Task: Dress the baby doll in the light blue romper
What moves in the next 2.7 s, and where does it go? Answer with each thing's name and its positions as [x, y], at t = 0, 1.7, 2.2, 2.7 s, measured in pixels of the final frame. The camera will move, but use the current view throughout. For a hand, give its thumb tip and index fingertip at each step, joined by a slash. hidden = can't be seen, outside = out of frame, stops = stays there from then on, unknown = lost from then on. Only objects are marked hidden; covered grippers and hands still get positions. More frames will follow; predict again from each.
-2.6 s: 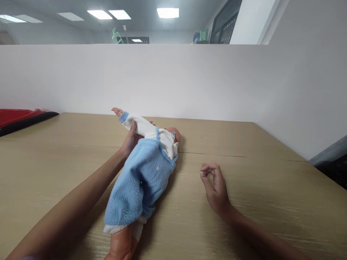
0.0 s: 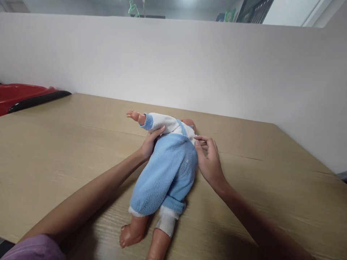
baby doll in light blue romper: [169, 162] [160, 176] [163, 173] [173, 180]
right hand: [198, 143]/[195, 140] [165, 248]/[165, 231] outside/[144, 259] [199, 222]/[192, 209]

